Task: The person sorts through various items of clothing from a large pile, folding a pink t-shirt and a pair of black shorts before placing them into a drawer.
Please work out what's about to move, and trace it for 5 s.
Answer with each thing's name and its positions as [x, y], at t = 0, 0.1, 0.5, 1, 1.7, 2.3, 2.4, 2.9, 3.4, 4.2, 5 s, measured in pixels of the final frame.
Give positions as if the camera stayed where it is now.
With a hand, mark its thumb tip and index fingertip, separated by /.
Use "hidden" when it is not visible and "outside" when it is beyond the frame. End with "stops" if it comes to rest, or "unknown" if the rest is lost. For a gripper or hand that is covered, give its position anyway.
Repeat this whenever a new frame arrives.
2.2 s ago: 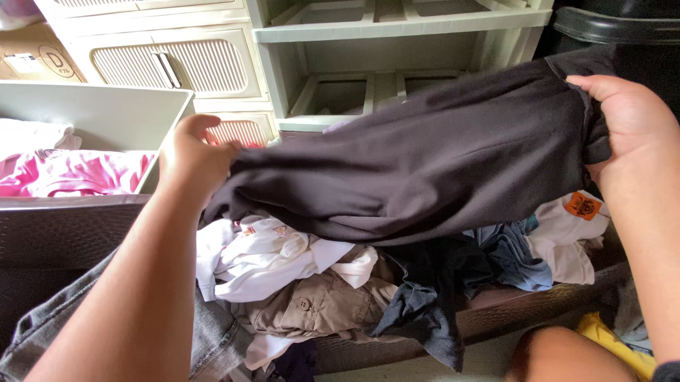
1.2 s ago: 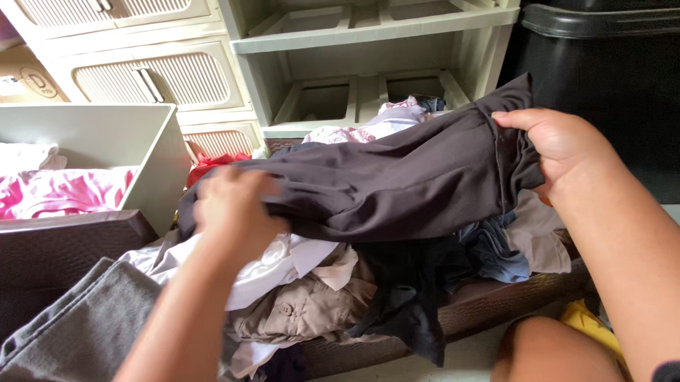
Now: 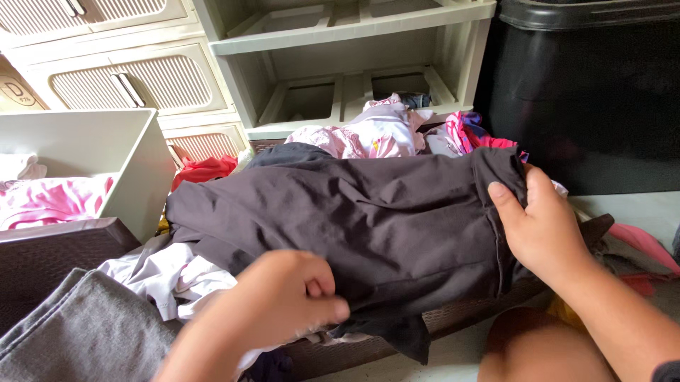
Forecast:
black shorts: [361, 223] [367, 223] [366, 233] [369, 213] [376, 222] [377, 218] [381, 218] [366, 216] [358, 213] [332, 194] [330, 201]
left hand: [340, 314]/[328, 294] [308, 247]/[310, 240] [271, 173]/[269, 166] [261, 119]/[260, 118] [212, 192]/[198, 207] [206, 181]/[202, 214] [221, 197]/[216, 220] [227, 188]/[189, 186] [323, 145]/[331, 153] [287, 148]/[282, 113] [315, 189]/[311, 167]
right hand: [496, 186]/[511, 164] [499, 188]/[513, 168] [502, 194]/[517, 169] [504, 191]/[517, 175] [535, 187]/[539, 182] [542, 186]/[544, 179] [541, 184]/[543, 176] [501, 168]/[506, 162] [421, 137]/[410, 130] [423, 179]/[418, 198] [383, 173]/[366, 186]

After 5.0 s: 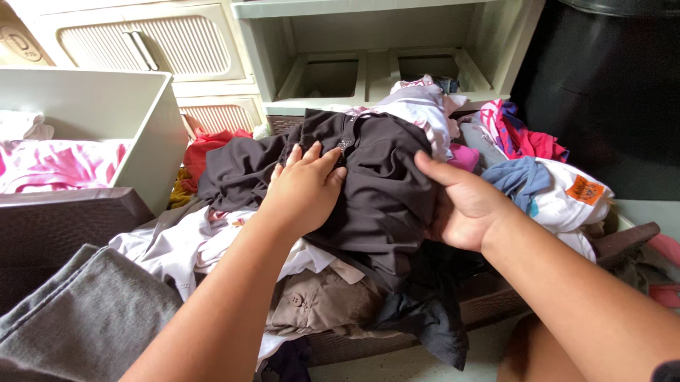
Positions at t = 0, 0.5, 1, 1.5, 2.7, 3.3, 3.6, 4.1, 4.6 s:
black shorts: [356, 186] [413, 183] [494, 167] [339, 196] [328, 184] [327, 166] [334, 193] [342, 198] [364, 181]
left hand: [341, 172]/[336, 148] [391, 152]/[374, 133] [400, 105]/[412, 123] [300, 140]/[311, 152] [280, 142]/[296, 146] [272, 129]/[286, 124] [269, 132]/[285, 148] [267, 136]/[293, 146] [277, 123]/[307, 138]
right hand: [418, 159]/[396, 172] [470, 135]/[445, 145] [490, 92]/[468, 117] [394, 101]/[382, 98] [389, 168]/[398, 130] [406, 137]/[406, 104] [406, 149]/[379, 158] [409, 157]/[378, 161] [438, 144]/[406, 139]

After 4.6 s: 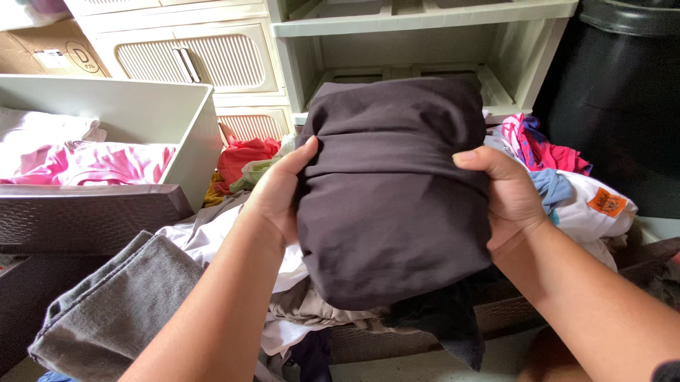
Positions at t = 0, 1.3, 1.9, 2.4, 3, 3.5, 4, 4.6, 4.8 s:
black shorts: [393, 191] [280, 166] [168, 198] [108, 202] [114, 214] [61, 224] stops
bunch of black, pink and lavender clothes: [447, 122] [447, 122] [447, 122] [447, 122] [447, 122] [447, 122] [447, 122] [379, 151] [385, 168]
left hand: [312, 136]/[336, 151] [110, 74]/[162, 82] outside/[39, 128] outside outside [40, 119]/[22, 102] [279, 127]/[268, 108] [386, 181]/[346, 146] [376, 199]/[352, 177]
right hand: [461, 160]/[430, 155] [252, 71]/[241, 87] [100, 92]/[113, 101] [53, 130]/[43, 108] [83, 156]/[96, 128] [92, 122]/[90, 94] [364, 135]/[372, 104] [426, 166]/[463, 142] [419, 186]/[439, 185]

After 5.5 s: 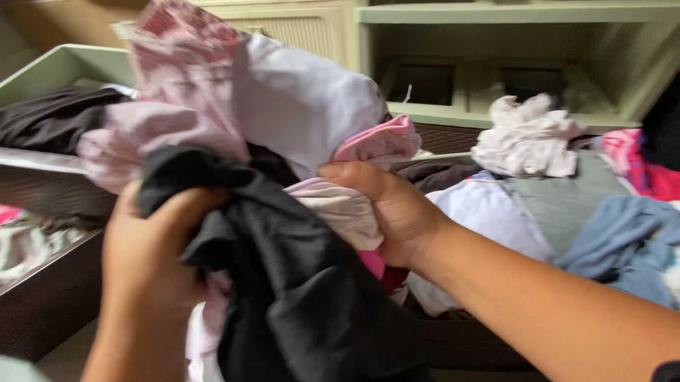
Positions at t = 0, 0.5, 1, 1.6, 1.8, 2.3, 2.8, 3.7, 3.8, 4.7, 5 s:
bunch of black, pink and lavender clothes: [255, 186] [156, 258] outside stops
bunch of grey and blue clothes: [584, 223] [584, 223] [584, 223] [582, 258] [573, 257] [488, 233] [176, 251] [331, 262] stops
blue jeans and khaki-red shirt bunch: hidden hidden hidden hidden hidden [629, 223] [629, 223] [522, 251] [524, 246] [379, 136] [267, 201]
left hand: [207, 195]/[201, 178] [134, 287]/[127, 263] [542, 235]/[496, 115] [543, 252]/[468, 192] [531, 262]/[482, 216] [435, 202]/[419, 183] [187, 219]/[132, 169] [526, 215]/[474, 194] [543, 260]/[460, 225] [333, 137]/[306, 107] [208, 231]/[186, 178]
right hand: [332, 169]/[303, 192] [225, 284]/[221, 281] [469, 267]/[457, 253] [609, 228]/[645, 238] [603, 228]/[587, 242] [520, 194]/[497, 194] [270, 230]/[259, 237] [557, 219]/[595, 207] [551, 239]/[601, 239] [408, 122]/[410, 94] [273, 213]/[287, 176]

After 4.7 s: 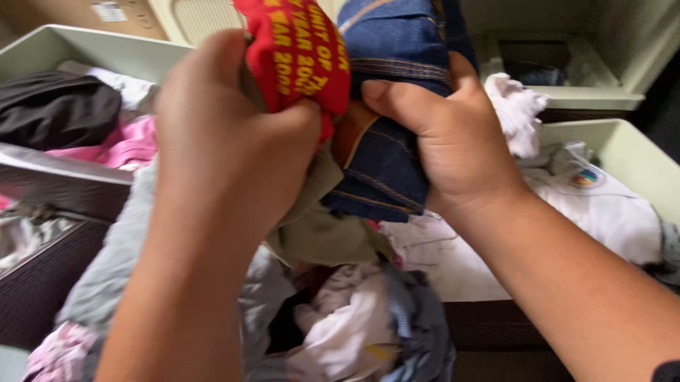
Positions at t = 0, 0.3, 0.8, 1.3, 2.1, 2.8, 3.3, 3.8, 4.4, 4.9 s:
blue jeans and khaki-red shirt bunch: [351, 106] [240, 178] [220, 178] [179, 220] [172, 216] stops
bunch of white printed shirts: [446, 260] [446, 260] [446, 260] [446, 260] [482, 264] [483, 264] [437, 158] [302, 184] [208, 234] [186, 237]
left hand: [299, 105]/[271, 73] [174, 206]/[149, 151] [132, 257]/[108, 188] [163, 304]/[126, 246] [483, 252]/[434, 214] [459, 277]/[467, 272] [414, 153]/[407, 146] [286, 165]/[288, 136] [198, 278]/[208, 249] [149, 280]/[157, 229]
right hand: [378, 89]/[380, 60] [243, 188]/[260, 152] [203, 233]/[226, 177] [176, 297]/[209, 237] [517, 285]/[522, 231] [505, 283]/[506, 250] [461, 155]/[454, 97] [313, 187]/[300, 191] [235, 294]/[205, 262] [221, 286]/[207, 200]

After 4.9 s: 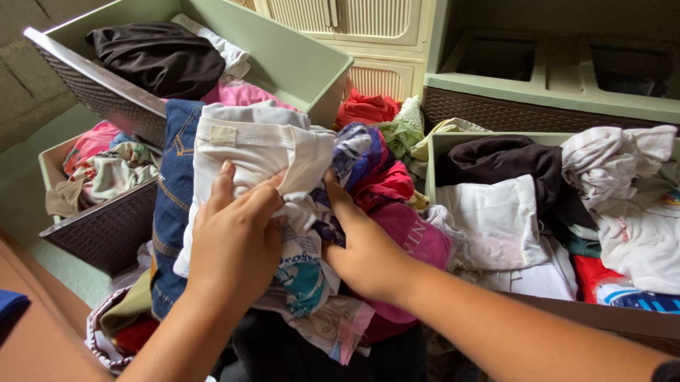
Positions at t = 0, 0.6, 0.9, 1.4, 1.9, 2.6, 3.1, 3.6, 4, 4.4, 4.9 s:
bunch of white printed shirts: [282, 196] [231, 199] [197, 189] [197, 189] [197, 189] [197, 189] [197, 189] [197, 189] [197, 189] hidden hidden
bunch of white and dark brown clothes: [499, 202] [499, 202] [499, 202] [500, 210] [495, 228] [538, 115] [365, 180] [365, 182] [343, 177] stops
folded white t-shirt: [531, 278] [531, 278] [531, 278] [531, 278] [531, 278] [531, 278] [531, 278] [531, 278] [531, 278] [507, 294] [506, 287]
left hand: [269, 224]/[285, 181] [191, 211]/[173, 174] [403, 171]/[401, 127] [500, 202]/[472, 164] [486, 239]/[484, 205] [604, 46]/outside [365, 165]/[322, 133] [351, 168]/[323, 117] [477, 180]/[460, 142] [475, 279]/[450, 268] [471, 292]/[444, 254]
right hand: [323, 244]/[326, 165] [285, 248]/[272, 160] [379, 222]/[387, 158] [529, 230]/[563, 198] [505, 266]/[540, 225] [566, 95]/[567, 31] [379, 180]/[379, 152] [480, 209]/[476, 195] [535, 260]/[540, 251] [527, 288]/[548, 294] [518, 286]/[531, 296]

